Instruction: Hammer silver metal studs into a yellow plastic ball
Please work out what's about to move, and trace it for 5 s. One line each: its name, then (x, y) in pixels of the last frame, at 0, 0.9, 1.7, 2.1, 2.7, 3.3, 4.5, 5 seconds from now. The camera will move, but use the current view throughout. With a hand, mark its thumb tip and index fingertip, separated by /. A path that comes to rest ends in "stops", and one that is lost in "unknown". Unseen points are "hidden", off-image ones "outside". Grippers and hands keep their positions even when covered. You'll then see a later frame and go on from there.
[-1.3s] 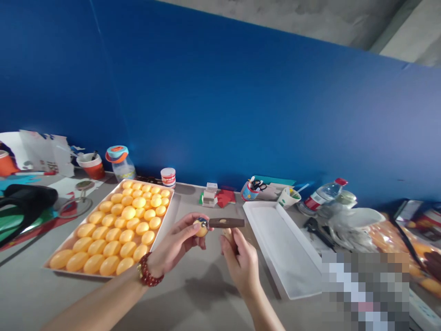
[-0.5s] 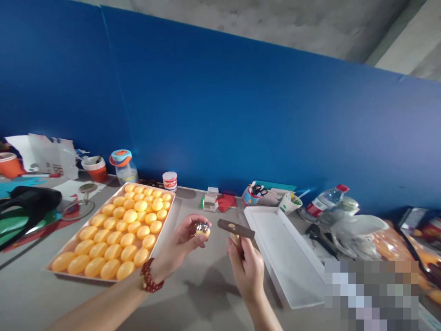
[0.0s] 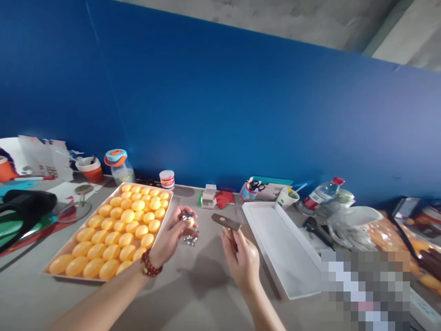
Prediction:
wooden-handled hammer: (228, 232) (225, 230) (225, 242) (222, 242) (227, 240) stops
yellow plastic ball with silver studs: (189, 225) (196, 233) (193, 253) (196, 256) (203, 238) (212, 242) stops
left hand: (191, 218)/(192, 214) (193, 248)/(195, 248) (209, 242)/(207, 244) (210, 242)/(211, 244) (203, 236)/(208, 232) (211, 250)/(216, 231) stops
right hand: (227, 236)/(225, 235) (224, 235)/(223, 232) (217, 247)/(215, 243) (215, 246)/(214, 244) (217, 243)/(219, 249) (223, 245)/(224, 249) (220, 245)/(220, 248) (220, 246)/(219, 246)

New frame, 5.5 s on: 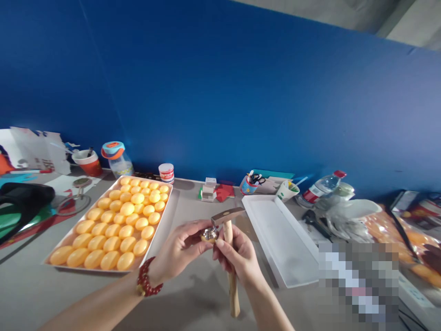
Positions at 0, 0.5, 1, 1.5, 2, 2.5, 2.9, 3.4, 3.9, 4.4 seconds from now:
yellow plastic ball with silver studs: (209, 234) (210, 235) (210, 234) (201, 221) (198, 219) (198, 218) (199, 218) (202, 223) (200, 226) (198, 224)
left hand: (211, 243)/(215, 226) (210, 243)/(214, 225) (210, 243)/(214, 226) (201, 223)/(207, 208) (201, 224)/(205, 205) (201, 223)/(205, 206) (201, 221)/(205, 207) (204, 230)/(208, 214) (202, 232)/(210, 214) (201, 228)/(205, 206)
right hand: (218, 237)/(219, 238) (218, 238)/(220, 240) (217, 237)/(222, 241) (226, 237)/(222, 230) (224, 239)/(220, 234) (223, 238)/(220, 234) (225, 235)/(222, 228) stops

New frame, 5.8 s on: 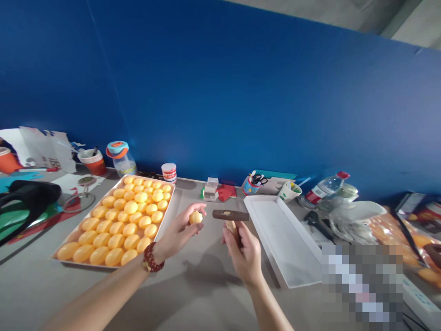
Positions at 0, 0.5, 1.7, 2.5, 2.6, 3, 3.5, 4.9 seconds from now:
wooden-handled hammer: (231, 225) (224, 226) (223, 228) (221, 231) (222, 231) (227, 229) (223, 245) (218, 236)
yellow plastic ball with silver studs: (196, 218) (200, 218) (198, 221) (197, 222) (197, 221) (200, 224) (202, 240) (197, 224)
left hand: (203, 222)/(205, 209) (205, 222)/(205, 208) (206, 227)/(206, 212) (205, 228)/(207, 209) (205, 229)/(206, 210) (208, 233)/(208, 217) (212, 265)/(210, 231) (203, 229)/(204, 216)
right hand: (227, 232)/(225, 227) (223, 233)/(221, 231) (222, 235)/(221, 233) (222, 238)/(221, 239) (222, 237)/(221, 240) (227, 234)/(225, 236) (215, 245)/(217, 239) (219, 241)/(214, 229)

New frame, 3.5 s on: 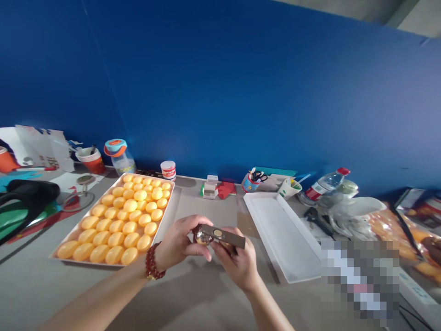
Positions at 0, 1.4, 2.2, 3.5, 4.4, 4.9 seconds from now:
wooden-handled hammer: (223, 242) (218, 233) (219, 232) (230, 228) (220, 231) (215, 232)
yellow plastic ball with silver studs: (202, 237) (196, 221) (195, 224) (204, 226) (204, 239) (200, 238)
left hand: (212, 261)/(210, 228) (203, 226)/(204, 213) (201, 225)/(208, 211) (203, 231)/(212, 219) (206, 245)/(213, 228) (198, 242)/(209, 229)
right hand: (215, 242)/(217, 236) (219, 238)/(214, 226) (219, 236)/(215, 227) (223, 233)/(221, 225) (210, 235)/(213, 232) (206, 239)/(209, 233)

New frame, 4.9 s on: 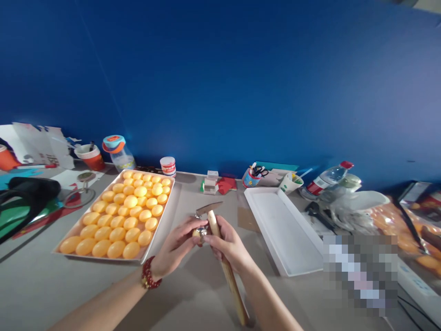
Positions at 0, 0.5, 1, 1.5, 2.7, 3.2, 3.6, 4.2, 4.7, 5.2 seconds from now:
wooden-handled hammer: (215, 227) (214, 224) (211, 220) (212, 221) (218, 219) (217, 221) (215, 220) (212, 226) (231, 227) (232, 221)
yellow plastic ball with silver studs: (200, 233) (197, 231) (188, 222) (188, 222) (190, 221) (194, 220) (195, 218) (189, 227) (201, 229) (210, 220)
left hand: (198, 237)/(208, 224) (195, 231)/(202, 219) (189, 219)/(196, 215) (189, 219)/(196, 215) (184, 214)/(189, 219) (190, 230)/(195, 227) (192, 226)/(198, 226) (200, 223)/(201, 229) (213, 225)/(210, 229) (207, 216)/(212, 210)
right hand: (205, 234)/(209, 228) (208, 225)/(209, 229) (214, 229)/(209, 223) (213, 229)/(209, 222) (218, 221)/(218, 218) (218, 223)/(217, 221) (217, 224)/(215, 221) (211, 229)/(208, 228) (217, 231)/(219, 232) (222, 224)/(223, 227)

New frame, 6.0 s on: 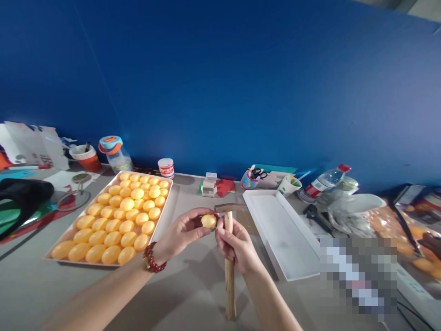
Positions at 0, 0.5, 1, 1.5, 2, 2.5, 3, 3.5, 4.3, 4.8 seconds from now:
yellow plastic ball with silver studs: (208, 222) (208, 223) (208, 223) (208, 223) (208, 223) (208, 224) (208, 226) stops
left hand: (210, 229)/(214, 213) (211, 232)/(212, 214) (212, 234)/(212, 215) (211, 233)/(212, 215) (210, 232)/(211, 215) (211, 233)/(211, 217) (212, 235)/(212, 219) (211, 236)/(212, 221) (215, 245)/(214, 224) (213, 238)/(214, 220)

